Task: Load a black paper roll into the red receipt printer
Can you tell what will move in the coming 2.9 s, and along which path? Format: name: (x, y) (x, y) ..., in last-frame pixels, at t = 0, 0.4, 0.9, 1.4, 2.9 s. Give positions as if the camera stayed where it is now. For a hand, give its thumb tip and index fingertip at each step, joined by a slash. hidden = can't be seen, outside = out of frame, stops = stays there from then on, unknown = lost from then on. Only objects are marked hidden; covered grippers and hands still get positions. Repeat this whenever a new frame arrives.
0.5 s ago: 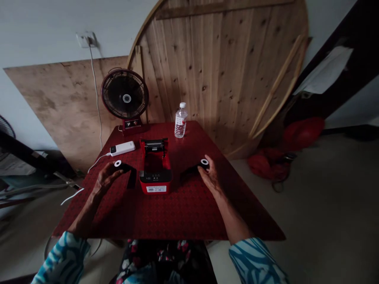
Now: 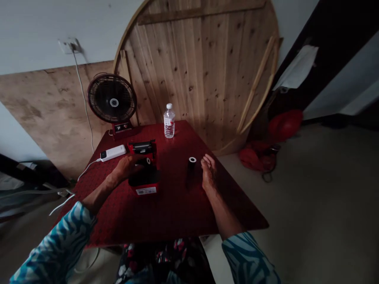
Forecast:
left hand: (141, 166)/(146, 160) (147, 164)/(149, 164) (141, 175)/(144, 174) (138, 180)/(143, 181) (132, 174)/(134, 160)
right hand: (202, 159)/(204, 154) (203, 158)/(203, 155) (206, 159)/(207, 155) (171, 145)/(170, 139) (160, 162)/(158, 159)

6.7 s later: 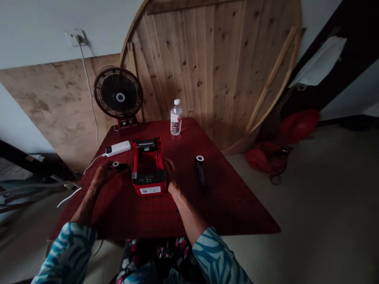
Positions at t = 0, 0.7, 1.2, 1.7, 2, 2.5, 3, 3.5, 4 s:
black paper roll with white core: (200, 162) (200, 162) (198, 161) (158, 184) (147, 175) (147, 162) hidden hidden hidden
right hand: (164, 162)/(162, 160) (216, 157)/(217, 149) (193, 162)/(193, 154) (158, 190)/(154, 172) (153, 183)/(150, 163) (178, 166)/(176, 162) (175, 170)/(172, 166) (175, 171)/(172, 167) (174, 166)/(171, 161)

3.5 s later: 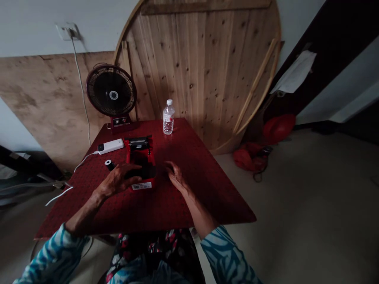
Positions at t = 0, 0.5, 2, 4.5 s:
left hand: (139, 176)/(141, 170) (139, 180)/(141, 183) (124, 165)/(129, 155) (138, 161)/(140, 159)

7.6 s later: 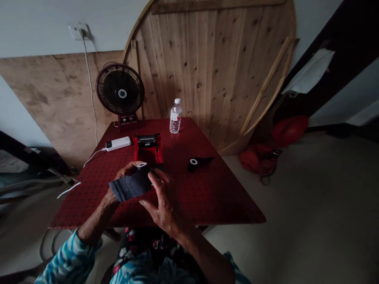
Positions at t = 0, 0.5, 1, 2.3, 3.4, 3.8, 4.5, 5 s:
black paper roll with white core: (140, 173) (149, 185) (147, 188) (141, 158) (145, 159) (145, 159) hidden hidden
left hand: (144, 171)/(145, 167) (146, 186)/(153, 176) (144, 192)/(147, 181) (136, 161)/(141, 155) (139, 159)/(147, 161) (142, 160)/(149, 161) (149, 173)/(151, 174) (144, 181)/(152, 180)
right hand: (145, 198)/(150, 172) (168, 171)/(159, 171) (161, 173)/(153, 173) (176, 171)/(172, 166) (177, 179)/(172, 178) (177, 180)/(172, 179) (177, 179)/(172, 179) (171, 167)/(167, 164)

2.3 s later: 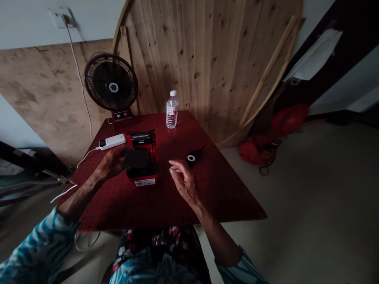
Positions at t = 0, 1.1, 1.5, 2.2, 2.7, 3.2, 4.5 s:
left hand: (129, 162)/(135, 155) (134, 158)/(142, 160) (137, 160)/(145, 160) (143, 174)/(146, 174) (139, 183)/(147, 180) (140, 184)/(148, 179) (127, 165)/(133, 154)
right hand: (171, 171)/(167, 165) (174, 178)/(169, 177) (174, 179)/(168, 178) (174, 178)/(169, 178) (167, 166)/(163, 163) (153, 128)/(152, 138) (162, 157)/(155, 154)

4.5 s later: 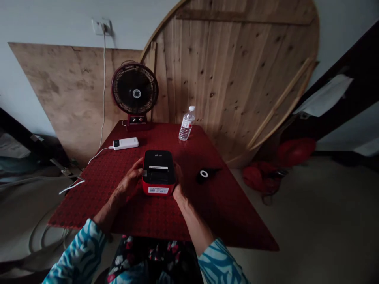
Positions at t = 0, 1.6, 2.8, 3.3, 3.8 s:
black paper roll with white core: hidden (165, 162) (158, 159) (119, 163) (123, 162)
left hand: (143, 170)/(148, 160) (166, 168)/(164, 173) (149, 160)/(150, 153) (121, 164)/(119, 160) (121, 163)/(118, 155)
right hand: (176, 168)/(168, 164) (174, 166)/(170, 161) (172, 167)/(169, 161) (173, 168)/(169, 162) (206, 183)/(210, 178)

